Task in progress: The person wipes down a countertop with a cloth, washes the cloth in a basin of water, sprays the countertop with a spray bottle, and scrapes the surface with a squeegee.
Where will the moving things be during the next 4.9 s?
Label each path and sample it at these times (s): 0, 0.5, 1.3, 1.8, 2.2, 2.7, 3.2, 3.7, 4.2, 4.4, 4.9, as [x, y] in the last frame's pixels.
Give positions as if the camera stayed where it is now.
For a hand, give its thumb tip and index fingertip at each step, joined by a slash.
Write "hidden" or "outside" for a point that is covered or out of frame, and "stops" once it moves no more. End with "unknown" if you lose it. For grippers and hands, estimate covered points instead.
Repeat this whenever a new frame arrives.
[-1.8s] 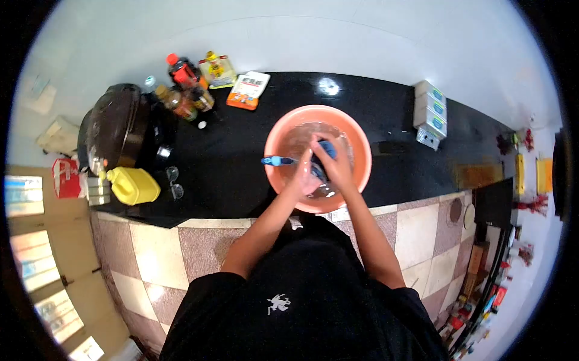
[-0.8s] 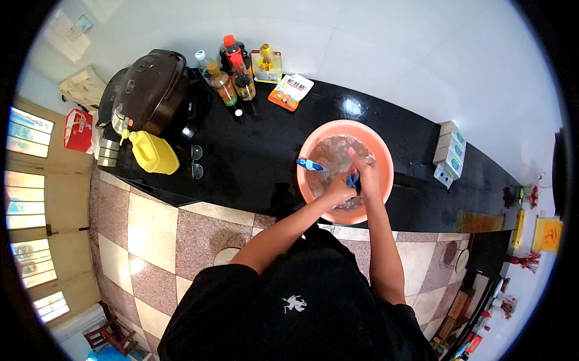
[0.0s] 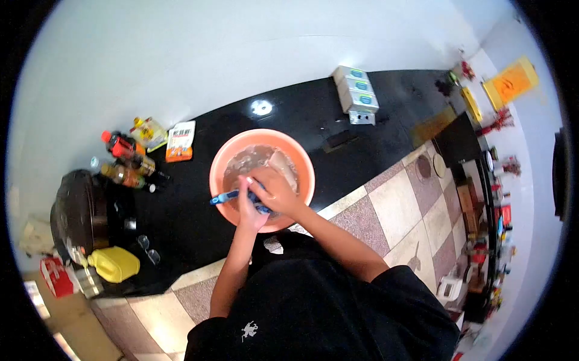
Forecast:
dark blue cloth: [257, 200] [242, 182] [248, 184] [269, 195] [265, 204] [268, 190] stops
light blue squeegee: [231, 195] [231, 195] [231, 195] [231, 195] [231, 195] [223, 200] [241, 184] [266, 174] [272, 161] [282, 176] [284, 184]
left hand: [234, 179]/[255, 172] [244, 170]/[263, 166] [234, 170]/[252, 166] [260, 183]/[265, 182] [261, 200]/[263, 193] [235, 222]/[231, 213] [229, 230]/[226, 226] [239, 209]/[238, 200] [236, 170]/[244, 166] [246, 178]/[250, 171] [267, 172]/[267, 168]
right hand: [248, 185]/[248, 178] [247, 180]/[250, 178] [247, 196]/[253, 166] [266, 200]/[274, 176] [277, 213]/[275, 194] [231, 210]/[218, 195] [242, 190]/[238, 174] [300, 180]/[306, 172] [329, 187]/[333, 183] [305, 207]/[307, 198] [299, 208]/[300, 202]

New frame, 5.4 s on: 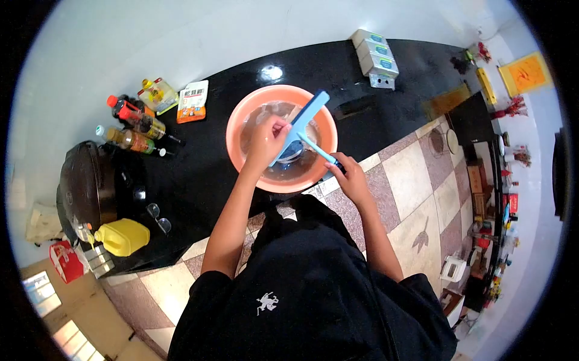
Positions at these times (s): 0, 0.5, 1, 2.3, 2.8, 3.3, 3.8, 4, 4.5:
light blue squeegee: [308, 141] [316, 133] [407, 159] [424, 227] [444, 225] [457, 215] [486, 180] [489, 159] [478, 129]
left hand: [289, 126]/[287, 126] [274, 138]/[274, 132] [303, 149]/[283, 128] [372, 91]/[368, 88] [452, 86]/[450, 79] [444, 87]/[441, 78] [490, 135]/[488, 137] [499, 156]/[496, 159] [485, 135]/[484, 136]
right hand: [328, 166]/[331, 160] [340, 158]/[345, 152] [409, 179]/[404, 181] [421, 225]/[420, 227] [444, 222]/[442, 225] [457, 211]/[456, 214] [488, 178]/[488, 179] [495, 162]/[494, 164] [499, 165]/[498, 166]

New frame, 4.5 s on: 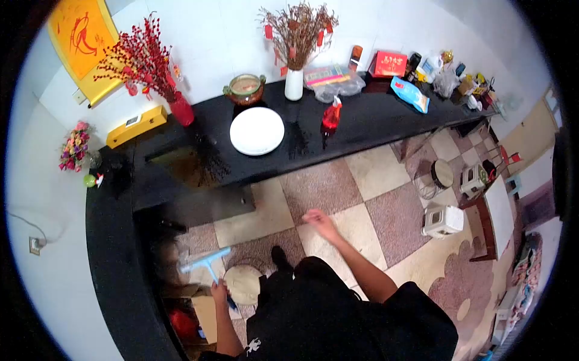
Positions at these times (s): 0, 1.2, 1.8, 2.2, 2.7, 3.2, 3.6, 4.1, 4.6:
light blue squeegee: [212, 271] [203, 276] [179, 165] [172, 141] stops
red spray bottle with white trigger head: [331, 116] [332, 113] [324, 120] [207, 201] [129, 269] [113, 294] [117, 320] [135, 353] outside
left hand: [220, 277]/[223, 282] [216, 271]/[219, 274] [180, 159]/[184, 168] [127, 196]/[140, 185] [78, 278]/[83, 262] [82, 310]/[85, 298] [93, 340]/[92, 326] outside/[105, 354] outside
right hand: [306, 218]/[306, 214] [325, 102]/[344, 95] [330, 89]/[324, 95] [181, 194]/[181, 195] [101, 275]/[108, 274] [90, 299]/[96, 299] [99, 328]/[103, 325] outside/[122, 360] outside

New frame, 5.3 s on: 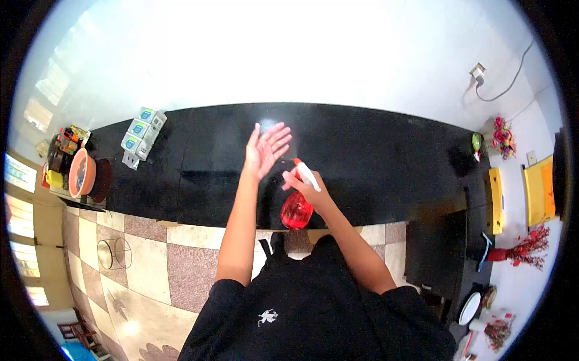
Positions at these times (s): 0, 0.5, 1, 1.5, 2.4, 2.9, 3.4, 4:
red spray bottle with white trigger head: [298, 205] [236, 205] [280, 206] [308, 194] [237, 219] [247, 209] [288, 211] [361, 199]
left hand: [255, 124]/[282, 125] [183, 128]/[210, 122] [235, 123]/[259, 124] [320, 193]/[309, 164] [235, 190]/[238, 200] [255, 181]/[252, 191] [294, 182]/[293, 186] [374, 178]/[370, 181]
right hand: [284, 175]/[290, 183] [212, 179]/[222, 180] [268, 174]/[275, 183] [298, 211]/[308, 178] [282, 126]/[255, 135] [300, 122]/[270, 130] [342, 122]/[304, 129] [403, 138]/[368, 138]

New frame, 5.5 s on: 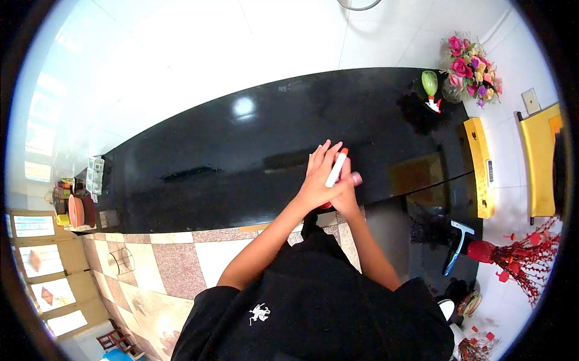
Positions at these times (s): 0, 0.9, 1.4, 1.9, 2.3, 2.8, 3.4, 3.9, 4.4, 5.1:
red spray bottle with white trigger head: [333, 188] [354, 229] [292, 253] [269, 244] [234, 248] [172, 261] [134, 255] [117, 254] [145, 272] [152, 262]
left hand: [354, 180]/[339, 146] [351, 252]/[340, 219] [295, 273]/[285, 238] [276, 263]/[262, 234] [242, 266]/[231, 235] [182, 276]/[178, 251] [143, 269]/[140, 248] [125, 267]/[122, 248] [148, 286]/[153, 267] [162, 276]/[160, 254]
right hand: [319, 179]/[333, 154] [376, 195]/[366, 205] [306, 222]/[296, 231] [269, 214]/[273, 226] [230, 220]/[231, 229] [167, 242]/[165, 247] [122, 237]/[126, 238] [104, 239]/[108, 240] [138, 255]/[141, 259] [131, 246]/[138, 245]

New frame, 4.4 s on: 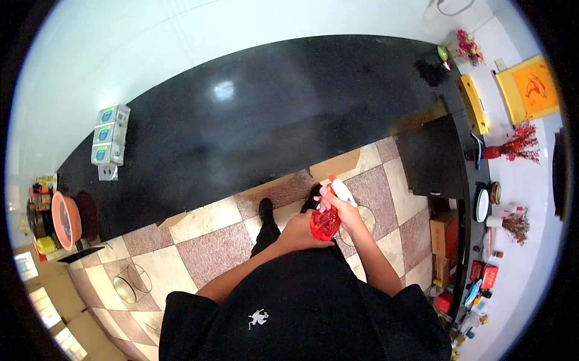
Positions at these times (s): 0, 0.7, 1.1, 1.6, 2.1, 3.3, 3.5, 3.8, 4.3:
light blue squeegee: [479, 150] [479, 150] [479, 150] [479, 150] [479, 150] [479, 150] [478, 143] [486, 124] [436, 82]
red spray bottle with white trigger head: [327, 220] [395, 160] [398, 136] [440, 135] [463, 125] [478, 149] [479, 149] [479, 149] hidden
left hand: [331, 245]/[323, 212] [394, 184]/[382, 157] [397, 158]/[386, 132] [438, 153]/[432, 133] [463, 139]/[457, 123] [416, 156]/[411, 159] [415, 172]/[409, 177] [411, 181]/[407, 187] [384, 212]/[384, 210]
right hand: [323, 190]/[322, 197] [404, 128]/[397, 131] [408, 98]/[402, 106] [449, 112]/[445, 115] [469, 105]/[466, 109] [479, 156]/[484, 150] [479, 155]/[480, 150] [490, 136]/[489, 135] [448, 91]/[448, 92]

